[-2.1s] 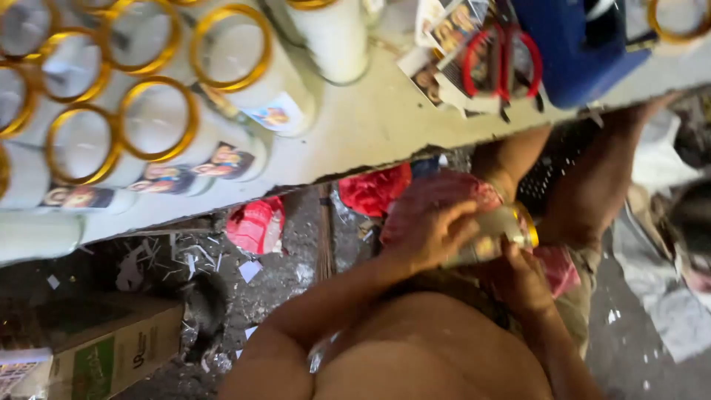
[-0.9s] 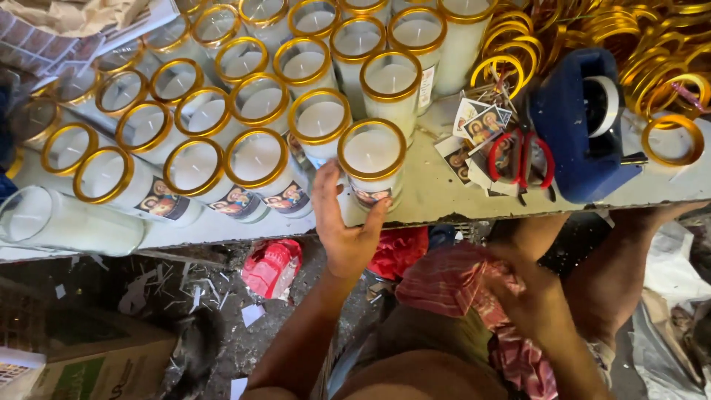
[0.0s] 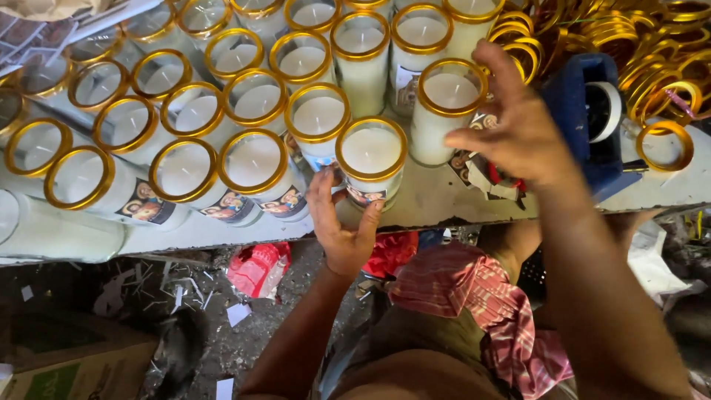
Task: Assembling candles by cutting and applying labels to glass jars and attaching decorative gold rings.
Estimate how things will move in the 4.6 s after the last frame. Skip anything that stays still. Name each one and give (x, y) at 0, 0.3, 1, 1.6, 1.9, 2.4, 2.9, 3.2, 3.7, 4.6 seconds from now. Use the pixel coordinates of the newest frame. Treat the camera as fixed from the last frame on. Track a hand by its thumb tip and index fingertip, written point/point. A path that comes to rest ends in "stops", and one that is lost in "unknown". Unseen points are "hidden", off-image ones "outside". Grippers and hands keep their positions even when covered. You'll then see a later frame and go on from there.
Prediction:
gold-rimmed glass candle: (371, 163) (378, 148) (402, 101) (406, 91) stops
gold-rimmed glass candle: (447, 111) (445, 125) (453, 175) (416, 164) (417, 163) (423, 168) (395, 201) (392, 201) stops
red-handled scissors: (505, 178) (505, 178) (505, 178) (505, 178) (505, 178) (518, 163) (541, 227) (487, 292) (480, 285) (484, 297)
left hand: (377, 202)/(329, 175) (369, 186)/(342, 177) (409, 199)/(393, 158) (413, 212)/(388, 156) (422, 213)/(401, 160) (444, 199)/(417, 119) (407, 244)/(350, 180) (400, 242)/(339, 188) (395, 243)/(338, 194) (386, 238)/(346, 209)
right hand: (443, 137)/(474, 46) (452, 156)/(468, 68) (463, 213)/(473, 126) (419, 212)/(418, 159) (452, 193)/(455, 150) (511, 166)/(531, 145) (495, 231)/(512, 182) (435, 266)/(425, 256) (444, 256)/(440, 224) (443, 255)/(438, 230)

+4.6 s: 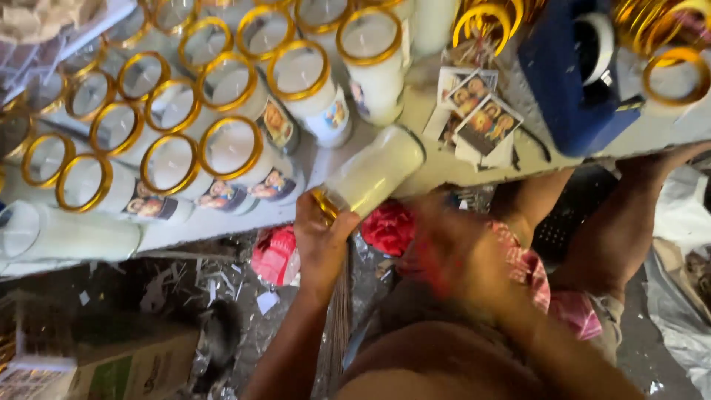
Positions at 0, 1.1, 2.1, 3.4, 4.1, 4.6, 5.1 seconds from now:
gold-rimmed glass candle: (369, 174) (377, 136) (374, 141) stops
red-handled scissors: (431, 253) (445, 159) (500, 125) (571, 267) (569, 265) stops
Holy Family picture label: (488, 126) (488, 126) (488, 126) (506, 173) (516, 177) (519, 178) (522, 180)
left hand: (363, 211)/(327, 188) (416, 151)/(354, 90) (485, 194)/(476, 158) (538, 191)/(528, 195) (549, 194)/(538, 194) (550, 195)/(541, 194) (559, 196)/(547, 194)
right hand: (425, 222)/(417, 198) (428, 157)/(445, 137) (509, 120)/(530, 77) (547, 281)/(539, 228) (541, 276)/(542, 227) (538, 271)/(539, 226) (533, 267)/(539, 226)

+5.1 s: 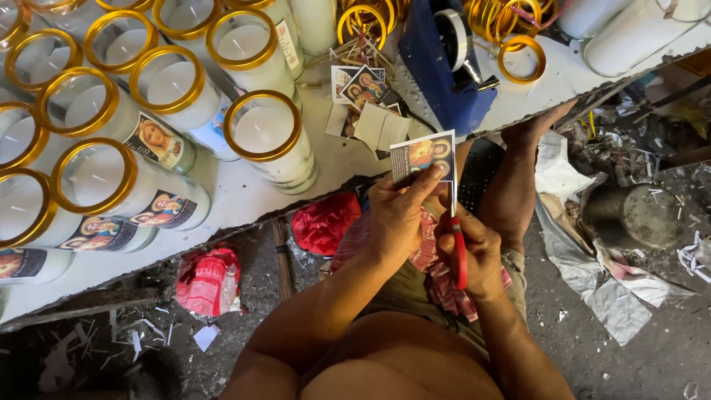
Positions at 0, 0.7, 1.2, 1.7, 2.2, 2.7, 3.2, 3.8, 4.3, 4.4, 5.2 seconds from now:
red-handled scissors: (457, 226) (465, 225) (464, 227) (465, 247) (460, 252) (461, 252) (462, 251) (462, 250) (447, 208) (424, 160) (380, 112)
Holy Family picture label: (423, 160) (435, 173) (433, 176) (403, 176) (412, 191) (415, 193) (422, 201) (425, 211) (400, 208) (380, 206) (472, 200)
left hand: (448, 168)/(440, 168) (461, 178)/(453, 192) (455, 182)/(448, 192) (422, 197)/(410, 193) (419, 212)/(412, 207) (424, 216)/(419, 210) (428, 223)/(422, 217) (428, 233)/(423, 227) (412, 235)/(403, 223) (394, 227)/(386, 220) (308, 209)/(275, 191)
right hand: (441, 237)/(441, 199) (447, 234)/(448, 199) (444, 232)/(446, 202) (452, 269)/(444, 234) (448, 273)/(439, 236) (448, 270)/(445, 234) (447, 267)/(444, 232) (438, 264)/(438, 228) (421, 221)/(430, 191) (423, 179)/(429, 134) (485, 201)/(491, 195)

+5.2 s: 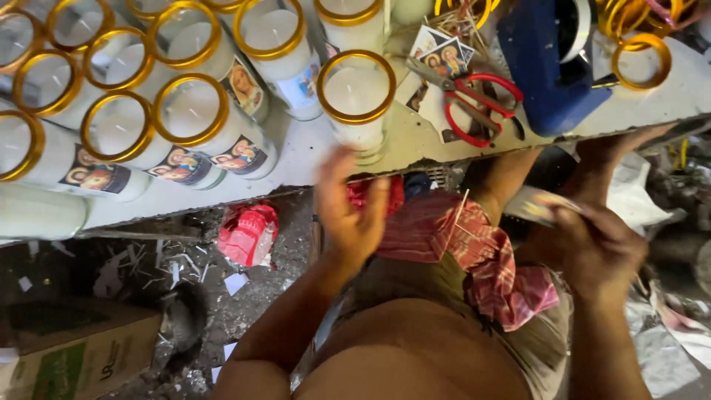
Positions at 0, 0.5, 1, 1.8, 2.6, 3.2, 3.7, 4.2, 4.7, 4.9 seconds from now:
gold-rimmed glass candle: (357, 103) (416, 160) (487, 235) (481, 225) (485, 231) (479, 232) (489, 228) stops
Holy Family picture label: (541, 207) (552, 251) (507, 243) (478, 232) (477, 234) (473, 235) (479, 231) (479, 235) (483, 248) (487, 249)
left hand: (379, 181)/(353, 155) (418, 196)/(385, 155) (453, 256)/(475, 204) (469, 247)/(484, 217) (464, 244)/(477, 220) (461, 246)/(471, 221) (466, 242)/(476, 216) (467, 246)/(479, 224) (467, 256)/(485, 238) (470, 256)/(486, 238)
right hand: (561, 211)/(569, 206) (575, 263)/(567, 264) (524, 246)/(543, 235) (485, 241)/(495, 224) (579, 61)/(597, 46) (593, 105)/(607, 84) unknown

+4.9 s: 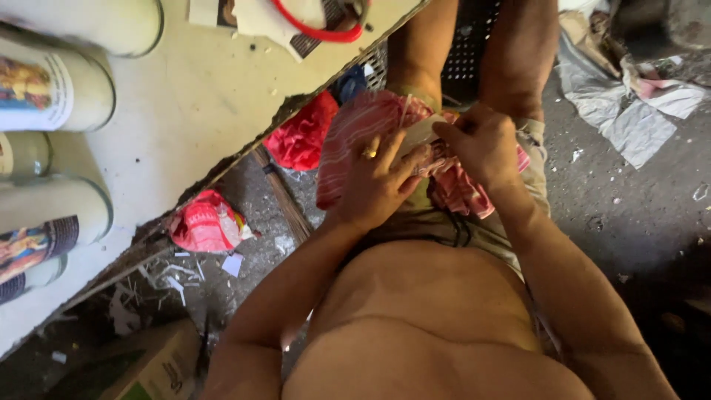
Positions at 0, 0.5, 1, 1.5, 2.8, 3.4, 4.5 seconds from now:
gold-rimmed glass candle: (422, 140) (421, 139) (413, 124) (404, 128) (408, 138) (416, 143) (410, 144)
Holy Family picture label: (434, 157) (418, 145) (406, 124) (402, 130) (403, 141) stops
left hand: (420, 171)/(428, 146) (409, 162)/(409, 132) (402, 148)/(395, 109) (404, 151)/(394, 112) (403, 164)/(390, 117) (409, 170)/(397, 124) (398, 164)/(393, 126)
right hand: (441, 126)/(458, 130) (440, 158)/(457, 155) (435, 148)/(451, 143) (429, 156)/(415, 99) outside outside outside

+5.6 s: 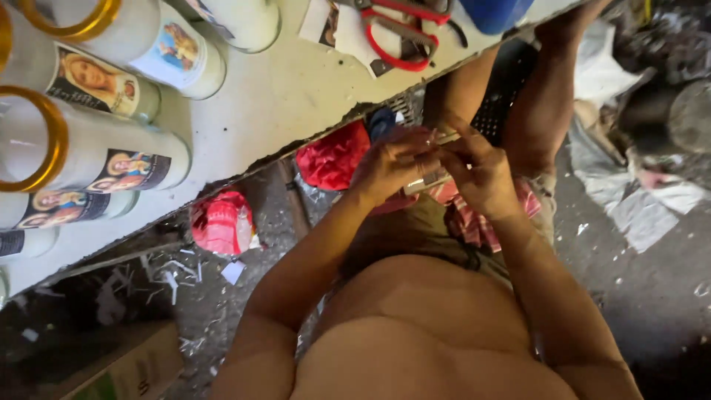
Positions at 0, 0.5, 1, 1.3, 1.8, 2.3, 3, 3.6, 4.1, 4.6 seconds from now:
gold-rimmed glass candle: (431, 163) (444, 159) (444, 157) (436, 155) (430, 180) (297, 191) (155, 89) (160, 59) (178, 56) (178, 55)
Holy Family picture label: hidden (444, 158) (442, 156) (433, 152) (430, 187) (360, 170) (192, 129) (192, 105) (208, 107) (213, 93)
left hand: (440, 161)/(436, 138) (432, 140)/(432, 138) (423, 139)/(423, 140) (421, 142)/(421, 138) (434, 210)/(423, 151) (323, 243)/(264, 160) (222, 122)/(106, 99) (217, 107)/(120, 81) (239, 107)/(149, 85) (228, 102)/(158, 78)
right hand: (438, 150)/(439, 127) (435, 191)/(447, 188) (428, 182)/(444, 186) (425, 187)/(440, 183) (442, 207)/(437, 186) (419, 235)/(401, 175) (535, 140)/(525, 105) (566, 17)/outside (481, 250)/(474, 231) (442, 254)/(445, 244)

